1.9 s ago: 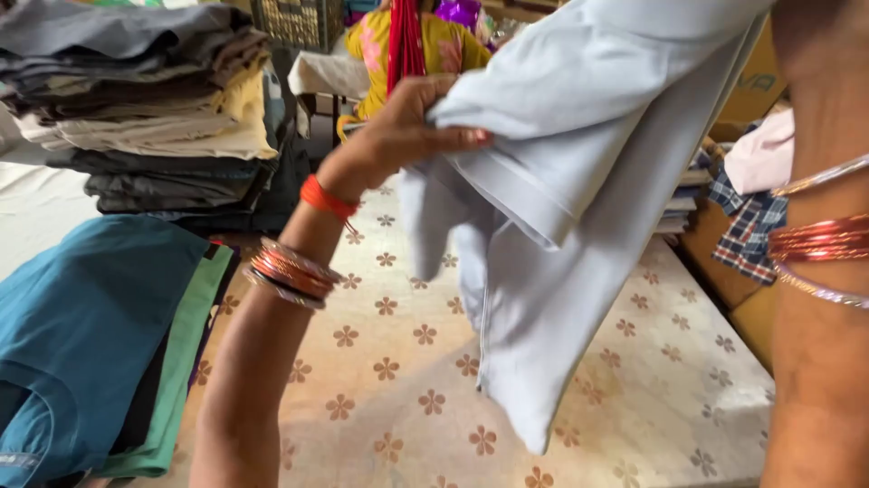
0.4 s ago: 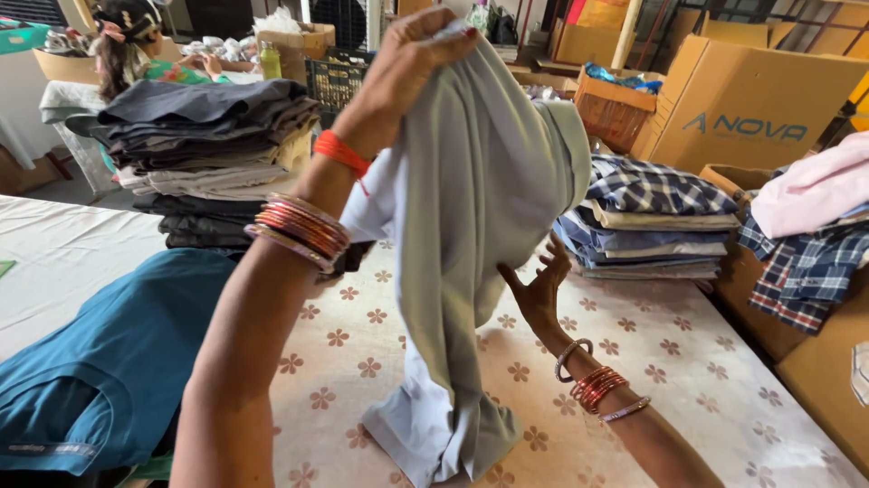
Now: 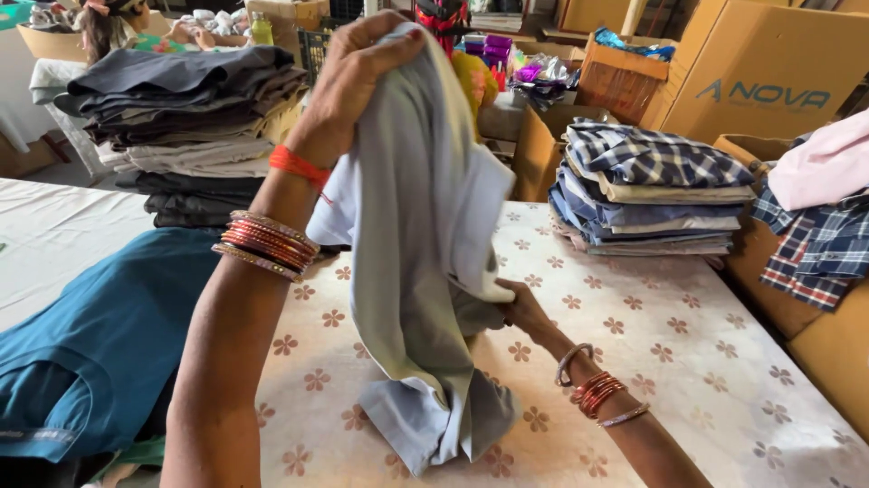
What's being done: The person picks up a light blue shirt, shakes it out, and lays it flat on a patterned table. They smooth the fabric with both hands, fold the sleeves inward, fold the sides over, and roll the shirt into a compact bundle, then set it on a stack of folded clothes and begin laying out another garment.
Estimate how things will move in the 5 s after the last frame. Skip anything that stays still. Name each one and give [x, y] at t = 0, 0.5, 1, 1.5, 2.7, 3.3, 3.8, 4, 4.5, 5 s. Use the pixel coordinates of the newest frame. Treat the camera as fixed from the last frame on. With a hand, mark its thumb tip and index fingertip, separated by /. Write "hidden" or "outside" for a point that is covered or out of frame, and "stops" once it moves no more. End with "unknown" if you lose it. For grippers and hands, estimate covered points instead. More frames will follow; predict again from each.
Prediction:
light blue shirt: [414, 237] [493, 251] [752, 320] [596, 337] [447, 317] [454, 360] [417, 365] [417, 365] [437, 379] [448, 355]
left hand: [416, 40]/[426, 44] [385, 75]/[377, 52] [732, 223]/[735, 202] [450, 356]/[468, 353] [339, 432]/[334, 373] outside/[312, 471] [316, 380]/[301, 342] [353, 389]/[333, 320] [298, 319]/[302, 301] [375, 235]/[396, 222]
right hand: [492, 301]/[485, 287] [755, 168]/[741, 166] [709, 85]/[707, 70] [495, 150]/[489, 123] [633, 392]/[622, 379] unknown

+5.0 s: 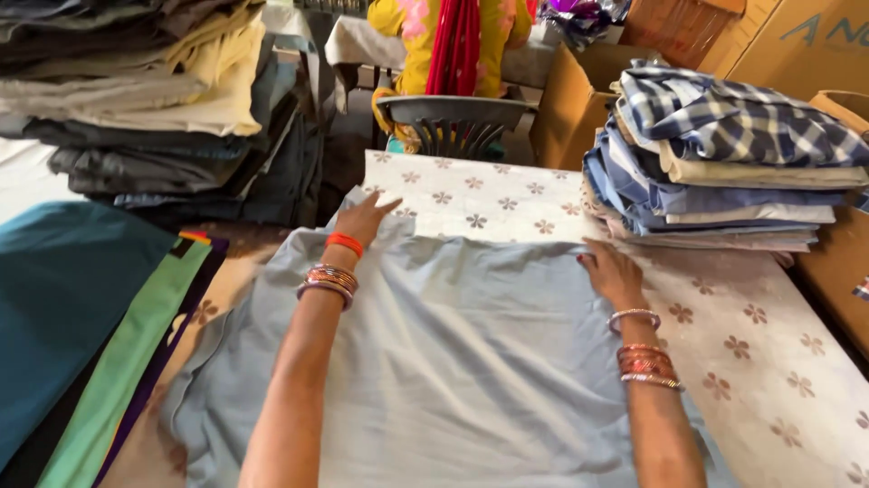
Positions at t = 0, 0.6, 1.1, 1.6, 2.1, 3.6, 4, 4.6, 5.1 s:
light blue shirt: [448, 373] [470, 350] [450, 352] [451, 344] [459, 363] [447, 390] [423, 374] [438, 382] [439, 394]
left hand: [371, 213]/[396, 197] [375, 185]/[376, 178] [372, 189]/[370, 186] [382, 198]/[381, 187] [343, 263]/[334, 242] [230, 465]/[213, 419] unknown
right hand: [586, 253]/[589, 238] [630, 224]/[633, 223] [626, 232]/[619, 229] [612, 247]/[605, 245] [594, 260]/[596, 248] [703, 404]/[717, 363] outside/[736, 476] outside outside

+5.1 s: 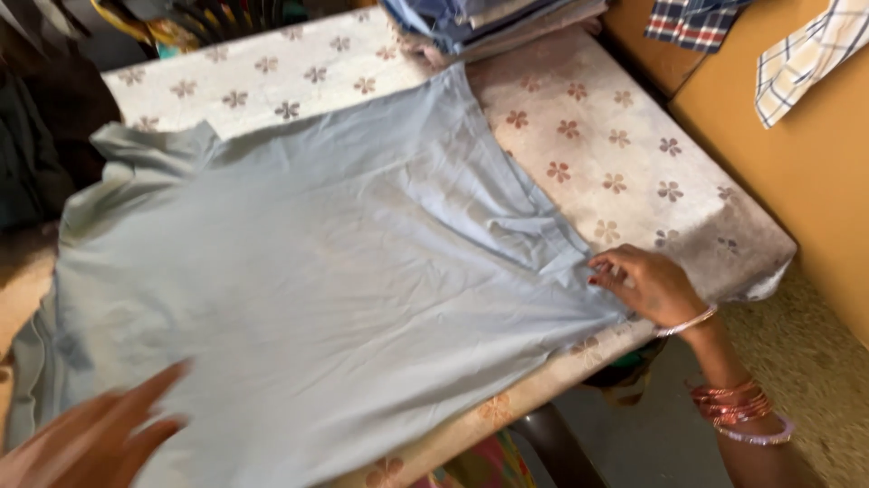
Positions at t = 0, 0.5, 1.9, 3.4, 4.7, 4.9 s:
light blue shirt: [319, 298] [306, 265] [333, 244] [363, 267] [371, 280] [366, 278]
left hand: [173, 400]/[175, 349] [457, 123]/[479, 111] [438, 82]/[451, 76] [469, 59]/[478, 50] [205, 243]/[185, 202] [184, 231]/[163, 195]
right hand: [595, 280]/[591, 267] [587, 308]/[606, 286] [598, 322]/[608, 308] [675, 358]/[681, 349] [578, 224]/[592, 187] [578, 216]/[591, 184]

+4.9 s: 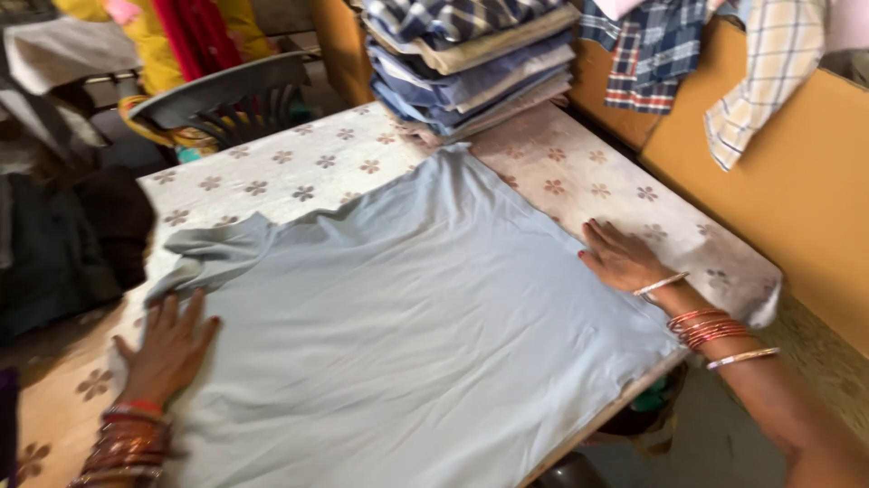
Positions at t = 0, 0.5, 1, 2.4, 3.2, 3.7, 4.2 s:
light blue shirt: [394, 339] [393, 343] [401, 340] [382, 324] [384, 318] [385, 329] [395, 322]
left hand: [218, 318]/[195, 287] [255, 299]/[221, 275] [227, 300]/[199, 275] [283, 222]/[275, 212] [279, 218]/[269, 217] [354, 238]/[342, 209] [312, 227]/[306, 206]
right hand: [582, 252]/[587, 221] [508, 207]/[528, 195] [532, 203]/[543, 201] [446, 165]/[464, 148] [461, 149]/[473, 131] [413, 191]/[428, 165] [415, 186]/[424, 154]

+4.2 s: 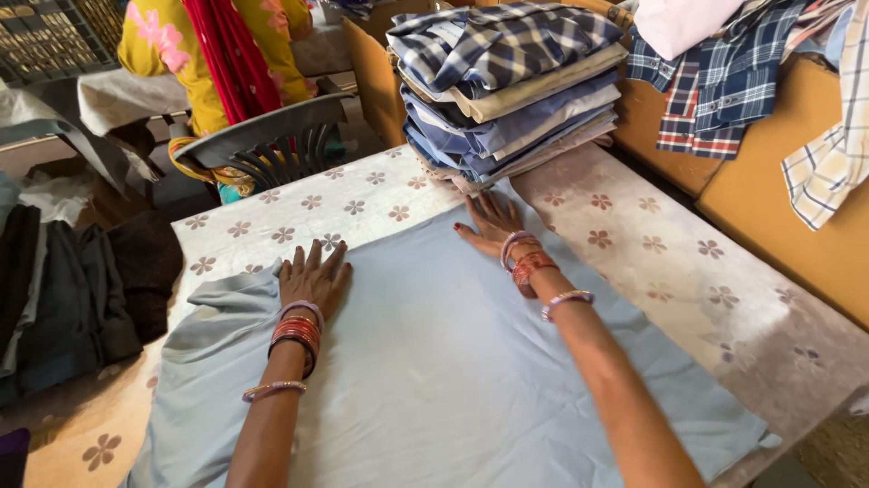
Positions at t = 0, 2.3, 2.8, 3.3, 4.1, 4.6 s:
light blue shirt: [428, 373] [392, 412] [359, 461] [367, 433] [404, 406] [415, 421]
left hand: [349, 268]/[343, 245] [214, 487]/[170, 445] outside outside outside outside

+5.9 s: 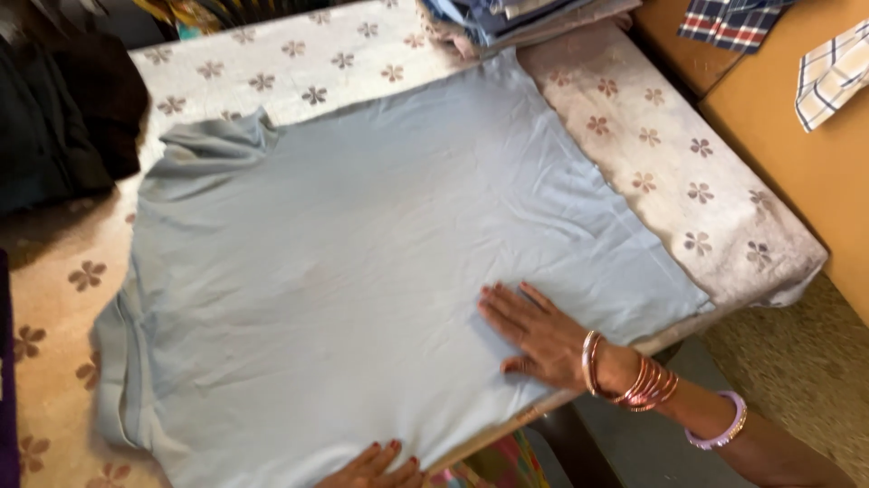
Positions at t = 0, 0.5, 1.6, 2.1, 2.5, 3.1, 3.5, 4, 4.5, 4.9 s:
left hand: outside/[412, 472] [412, 483]/[424, 430] [442, 451]/[467, 390] [443, 447]/[469, 391] [441, 420]/[467, 388] [426, 386]/[444, 355] [276, 275]/[236, 235] [278, 274]/[234, 234] [278, 268]/[235, 226] [211, 272]/[141, 238]
right hand: [511, 352]/[501, 287] [534, 309]/[535, 250] [519, 191]/[529, 153] [565, 152]/[579, 123] [449, 200]/[448, 158] [524, 129]/[552, 97] [393, 178]/[390, 139] [497, 89]/[517, 55] [443, 127]/[465, 86] [382, 230]/[374, 182]

